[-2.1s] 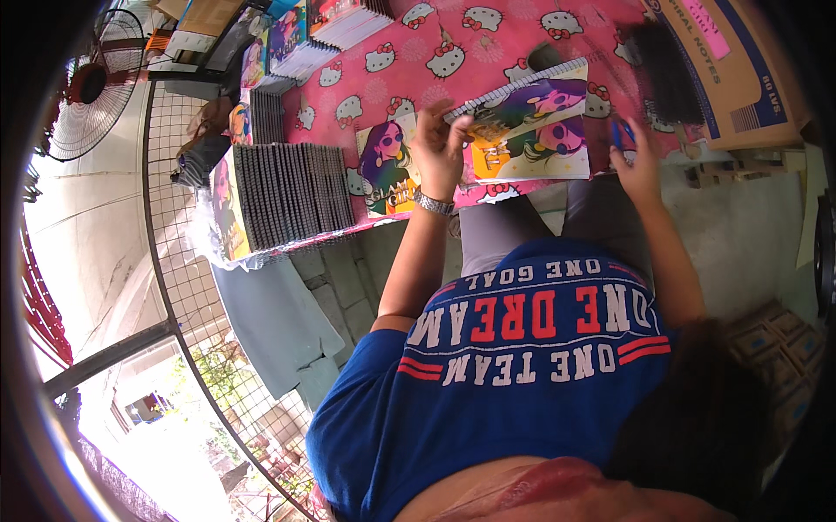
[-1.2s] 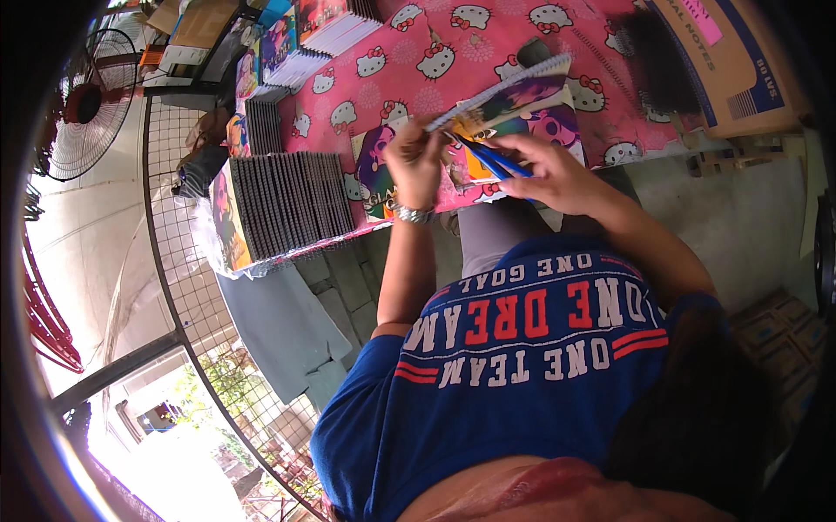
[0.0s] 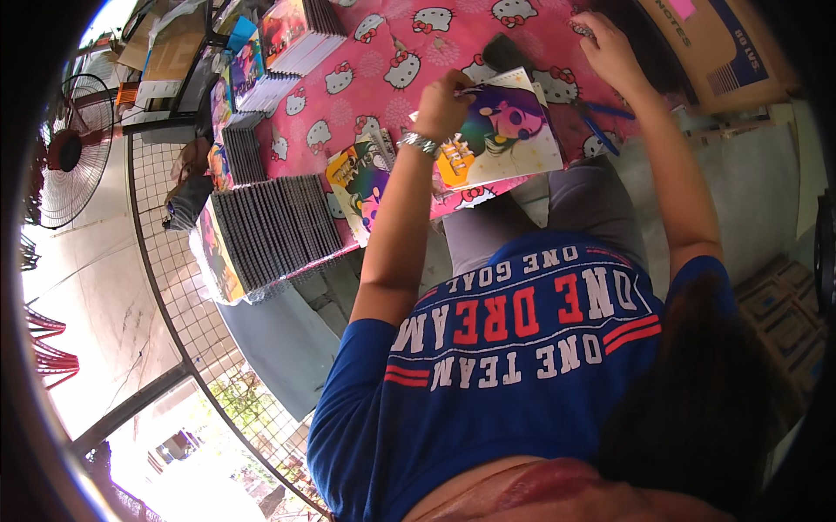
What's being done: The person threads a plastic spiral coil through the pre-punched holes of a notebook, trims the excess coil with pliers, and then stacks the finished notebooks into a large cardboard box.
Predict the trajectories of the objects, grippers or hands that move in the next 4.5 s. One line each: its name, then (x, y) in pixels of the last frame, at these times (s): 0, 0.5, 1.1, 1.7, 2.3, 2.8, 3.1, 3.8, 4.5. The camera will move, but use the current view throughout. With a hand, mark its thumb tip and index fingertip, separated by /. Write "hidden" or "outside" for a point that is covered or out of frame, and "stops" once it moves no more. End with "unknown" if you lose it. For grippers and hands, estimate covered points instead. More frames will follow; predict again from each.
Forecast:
notebook with purple-haired girl cover: (494, 130) (465, 153) (475, 150) (462, 150) (451, 145) (460, 150) (469, 148) (456, 156) (473, 156)
dark curved rubber pad: (506, 54) (506, 54) (506, 54) (506, 54) (503, 55) (546, 116) (545, 135) (496, 126) (503, 110)
black spiral coil: (583, 30) (568, 65) (539, 128) (544, 136) (537, 158) (536, 151) (535, 152) (535, 153) (519, 152)
left hand: (473, 96)/(471, 81) (491, 118)/(500, 98) (507, 135)/(505, 120) (514, 137)/(521, 119) (514, 153)/(515, 138) (509, 154)/(495, 135) (510, 155)/(495, 131) (484, 154)/(463, 129) (487, 152)/(466, 123)
right hand: (586, 38)/(576, 22) (538, 136)/(527, 97) (554, 125)/(528, 115) (544, 135)/(530, 104) (498, 69)/(499, 46) (568, 129)/(513, 113) (594, 129)/(543, 117) (549, 126)/(495, 112) (540, 114)/(494, 105)

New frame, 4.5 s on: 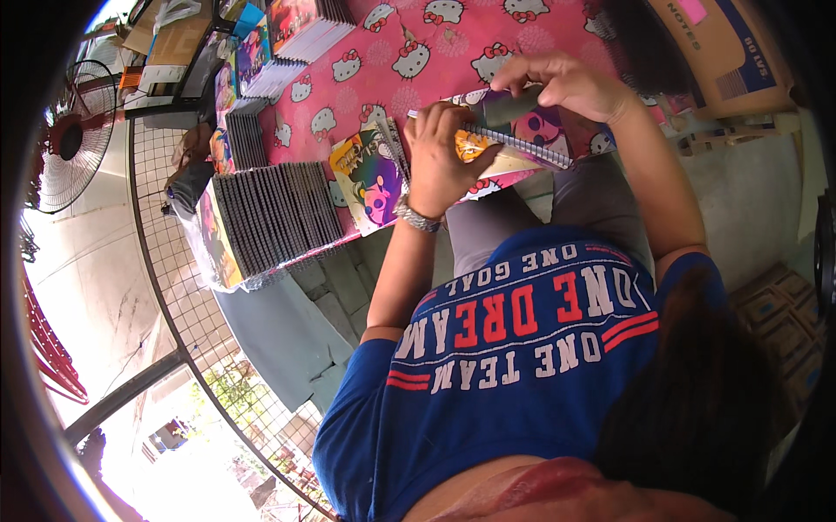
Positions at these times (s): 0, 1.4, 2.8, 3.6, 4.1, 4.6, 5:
notebook with purple-haired girl cover: (490, 141) (493, 130) (462, 96) (463, 95) (464, 94) (351, 139) (374, 170)
blue-handled pliers: hidden hidden (457, 152) (444, 153) (443, 153) (563, 105) (606, 112)
dark curved rubber pad: (511, 103) (473, 94) (534, 37) stops
black spiral coil: (525, 146) (497, 123) (462, 76) (463, 77) (465, 78) (394, 123) (402, 159)
left hand: (491, 146)/(472, 116) (458, 122)/(440, 102) (431, 116)/(413, 101) (420, 118)/(413, 111) (420, 131)/(417, 110) (338, 195)/(331, 188) (363, 205)/(347, 200)
right hand: (547, 108)/(500, 99) (511, 94)/(495, 85) (478, 175)/(463, 118) (461, 174)/(449, 131) (455, 168)/(442, 127) (547, 119)/(547, 81) (608, 60)/(620, 42)

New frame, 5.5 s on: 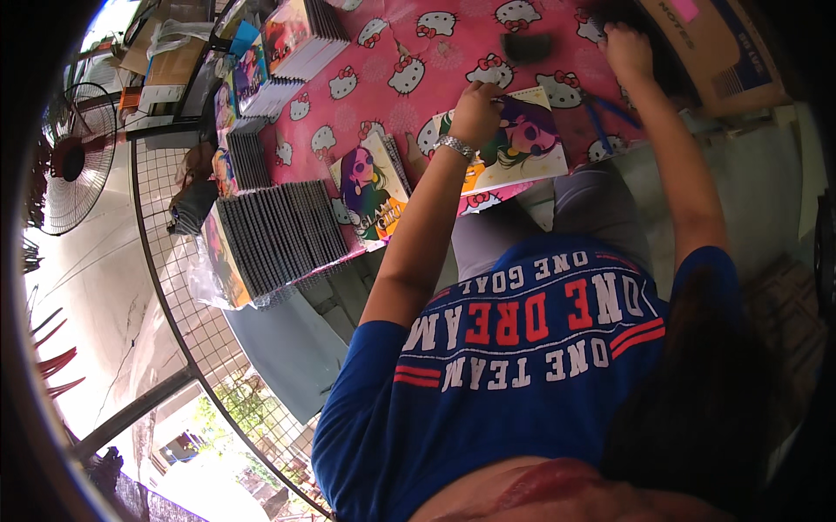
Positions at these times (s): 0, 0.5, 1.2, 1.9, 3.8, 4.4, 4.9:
notebook with purple-haired girl cover: (507, 138) (459, 139) (456, 150) (461, 148) (480, 151) (477, 151) (486, 145)
dark curved rubber pad: (528, 47) (528, 47) (528, 47) (513, 44) (508, 125) (489, 115) (462, 108)
black spiral coil: (609, 33) (577, 97) (547, 111) (532, 154) (528, 148) (516, 142) (496, 135)
left hand: (500, 106)/(501, 93) (458, 119)/(469, 102) (500, 129)/(501, 110) (516, 152)/(509, 134) (485, 149)/(467, 124) (460, 141)/(452, 118) (445, 135)/(429, 117)
right hand: (604, 37)/(609, 31) (577, 103)/(560, 80) (564, 129)/(551, 114) (506, 53)/(524, 36) (532, 135)/(490, 120) (516, 125)/(465, 113) (487, 117)/(443, 107)

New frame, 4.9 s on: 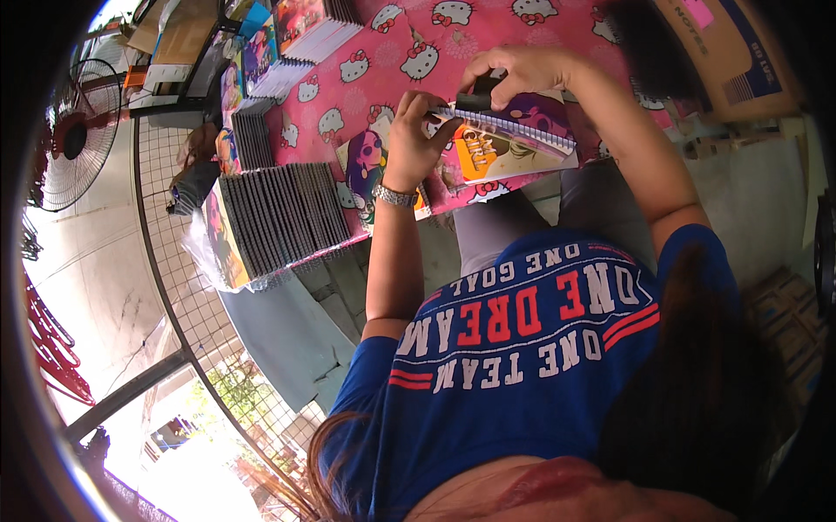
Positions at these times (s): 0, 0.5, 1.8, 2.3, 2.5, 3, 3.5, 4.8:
notebook with purple-haired girl cover: (503, 130) (511, 126) (466, 96) (392, 178) stops
notebook with purple-haired girl cover: (507, 157) (507, 157) (507, 157) (507, 157) (507, 157) (524, 126) (489, 131) (499, 135)
blue-handled pliers: hidden hidden (482, 160) (628, 124) stops
dark curved rubber pad: (478, 94) (498, 70) (552, 51) stops
black spiral coil: (509, 124) (512, 113) (468, 83) (415, 168) (417, 168) (422, 166) (430, 164) (430, 164)
black spiral coil: hidden hidden hidden hidden hidden (629, 39) (562, 110) (559, 175)
left hand: (458, 122)/(443, 103) (460, 115)/(447, 99) (418, 130)/(412, 115) (390, 119)/(387, 102) (475, 90)/(475, 77) (499, 92)/(498, 74) (503, 130)/(508, 121) (514, 128)/(522, 111)
right hand: (503, 105)/(457, 93) (510, 81)/(490, 61) (495, 179)/(472, 138) (613, 89)/(612, 60) (622, 47)/(632, 38) (630, 38)/(628, 33) (569, 114)/(557, 90) (547, 176)/(559, 110)

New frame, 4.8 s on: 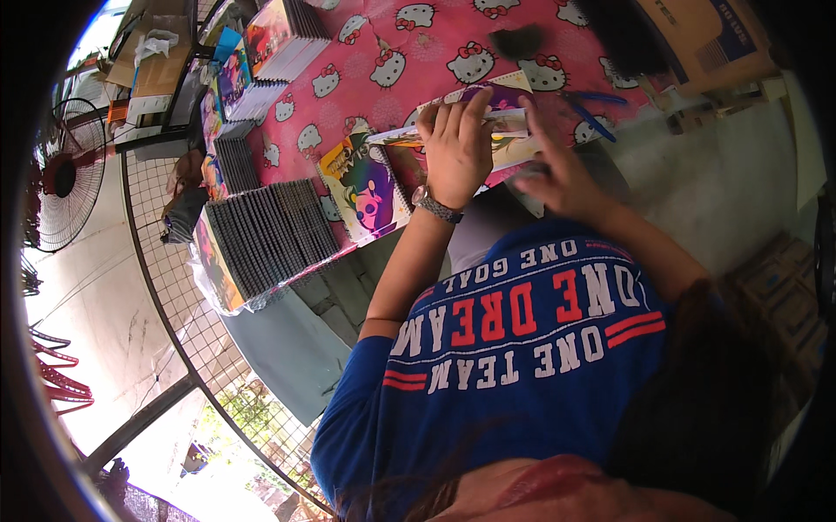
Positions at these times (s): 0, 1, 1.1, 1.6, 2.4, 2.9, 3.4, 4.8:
notebook with purple-haired girl cover: (448, 136) (444, 134) (440, 136) (443, 133) (461, 132) (456, 139) (459, 137) (485, 126)
dark curved rubber pad: (517, 40) (517, 40) (517, 40) (509, 41) (537, 103) (523, 118) (489, 107) (499, 51)
black spiral coil: (533, 167) (527, 112) (530, 112) (518, 131) (529, 140) (524, 142) (513, 140) (496, 117)
left hand: (484, 125)/(489, 106) (494, 122)/(500, 102) (497, 122)/(505, 103) (499, 135)/(502, 116) (510, 145)/(489, 121) (512, 148)/(481, 123) (481, 144)/(451, 124) (434, 125)/(424, 112)
right hand: (521, 169)/(526, 101) (538, 120)/(529, 106) (539, 118)/(531, 102) (496, 53)/(505, 32) (552, 120)/(507, 109) (548, 133)/(499, 120) (515, 127)/(472, 114) (501, 71)/(493, 43)

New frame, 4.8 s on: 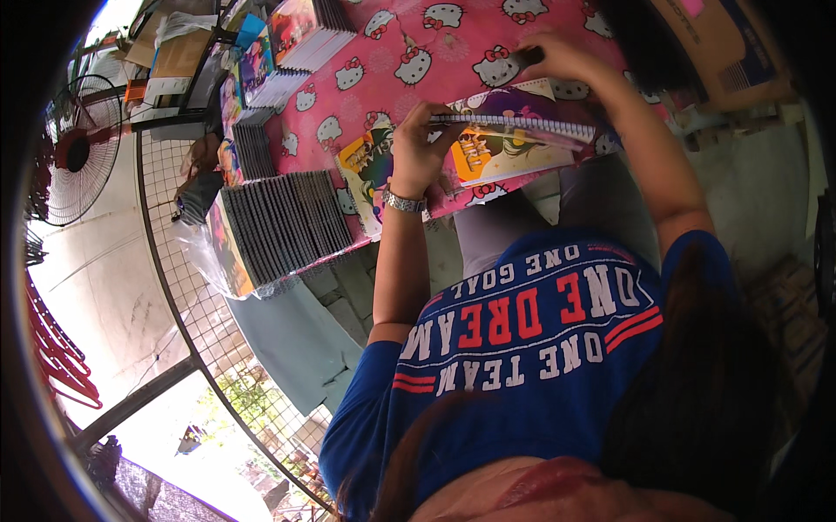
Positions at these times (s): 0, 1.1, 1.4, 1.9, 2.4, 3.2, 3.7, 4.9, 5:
notebook with purple-haired girl cover: (509, 132) (489, 99) (495, 101) (503, 99) (501, 96) (383, 176) (377, 180) stops
notebook with purple-haired girl cover: (509, 157) (509, 157) (509, 157) (509, 157) (509, 157) (509, 157) (517, 130) (476, 140) (480, 133)
blue-handled pliers: (620, 133) (620, 133) (620, 133) (604, 131) (476, 162) (617, 116) stops
black spiral coil: (520, 123) (474, 91) (486, 90) (488, 83) (487, 86) (411, 165) stops
black spiral coil: hidden hidden hidden hidden hidden hidden (613, 24) (545, 115) (541, 94)
left hand: (459, 127)/(449, 113) (449, 121)/(438, 109) (446, 122)/(433, 108) (452, 123)/(445, 118) (446, 135)/(443, 123) (363, 218)/(353, 214) (503, 101)/(502, 86) (505, 124)/(505, 111) (509, 126)/(507, 112)
right hand: (528, 77)/(521, 49) (465, 104)/(454, 97) (465, 111)/(443, 96) (602, 140)/(606, 110) (489, 168)/(483, 133) (614, 63)/(620, 44) (618, 27)/(618, 26) (555, 120)/(539, 100) (556, 114)/(542, 93)

